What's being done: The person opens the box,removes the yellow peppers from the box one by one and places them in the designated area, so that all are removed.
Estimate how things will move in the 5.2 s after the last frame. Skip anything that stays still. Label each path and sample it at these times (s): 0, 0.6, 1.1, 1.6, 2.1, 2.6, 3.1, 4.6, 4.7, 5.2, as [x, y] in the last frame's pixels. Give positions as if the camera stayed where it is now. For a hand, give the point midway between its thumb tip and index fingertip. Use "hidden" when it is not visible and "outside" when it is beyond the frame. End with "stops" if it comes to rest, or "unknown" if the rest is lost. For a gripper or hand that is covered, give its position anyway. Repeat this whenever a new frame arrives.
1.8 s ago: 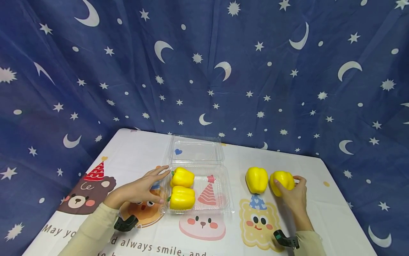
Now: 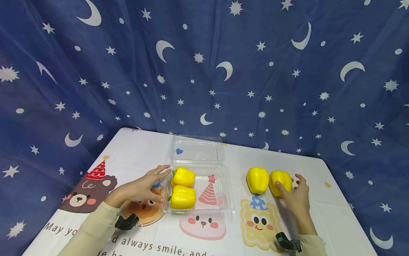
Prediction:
right hand: [287, 179] [283, 172] [270, 170] [253, 172] [236, 175] [221, 179] [206, 183] [183, 194] stops

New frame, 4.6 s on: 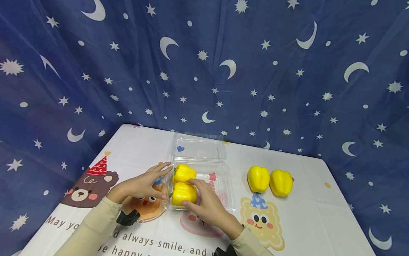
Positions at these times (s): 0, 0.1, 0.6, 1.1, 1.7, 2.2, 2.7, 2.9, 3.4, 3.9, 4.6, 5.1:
yellow bell pepper: [184, 195] [184, 195] [184, 195] [184, 194] [184, 194] [184, 195] [184, 195] [184, 195] [185, 195] [185, 194] [190, 192] [196, 188]
right hand: [184, 192] [184, 192] [183, 192] [183, 193] [183, 192] [183, 192] [183, 192] [183, 192] [183, 192] [184, 192] [189, 188] [195, 185]

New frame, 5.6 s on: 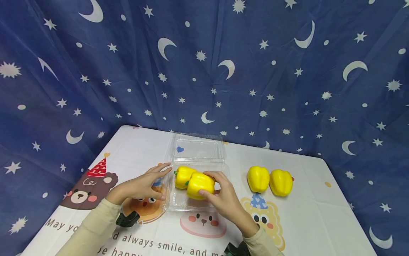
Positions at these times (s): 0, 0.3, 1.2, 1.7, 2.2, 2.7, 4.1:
yellow bell pepper: [201, 186] [204, 183] [224, 182] [236, 181] [248, 182] [256, 181] [283, 182]
right hand: [199, 183] [203, 181] [224, 179] [237, 178] [250, 179] [260, 178] [287, 179]

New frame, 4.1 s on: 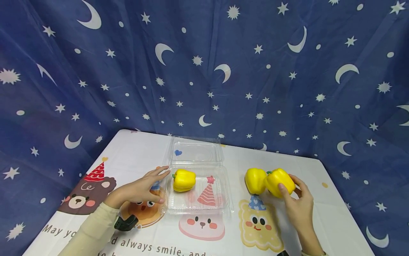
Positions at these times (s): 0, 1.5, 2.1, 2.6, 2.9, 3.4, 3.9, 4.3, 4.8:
yellow bell pepper: [280, 183] [300, 181] [307, 182] [308, 185] [307, 187] [304, 188] [301, 187] stops
right hand: [284, 179] [305, 178] [314, 178] [316, 182] [314, 185] [312, 185] [309, 184] [304, 184] [304, 184]

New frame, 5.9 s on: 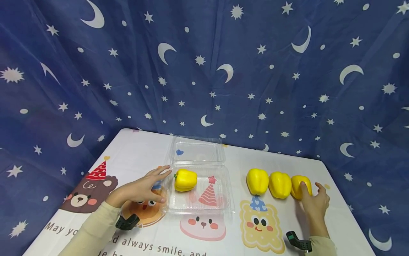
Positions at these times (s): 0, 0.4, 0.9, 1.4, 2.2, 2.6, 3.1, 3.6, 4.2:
right hand: [311, 183] [311, 178] [296, 171] [273, 170] [236, 177] [221, 180] [205, 182] [195, 183] [192, 181]

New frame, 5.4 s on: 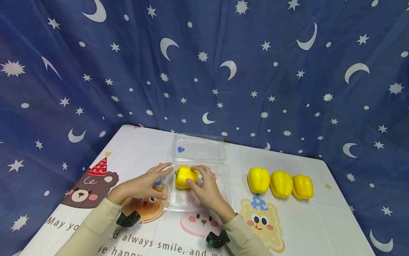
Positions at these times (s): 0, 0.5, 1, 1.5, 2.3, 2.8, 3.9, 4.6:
yellow bell pepper: [187, 178] [186, 178] [186, 178] [184, 178] [185, 179] [189, 179] [199, 179] [211, 181]
right hand: [188, 175] [183, 176] [182, 178] [181, 178] [182, 179] [187, 178] [199, 178] [212, 181]

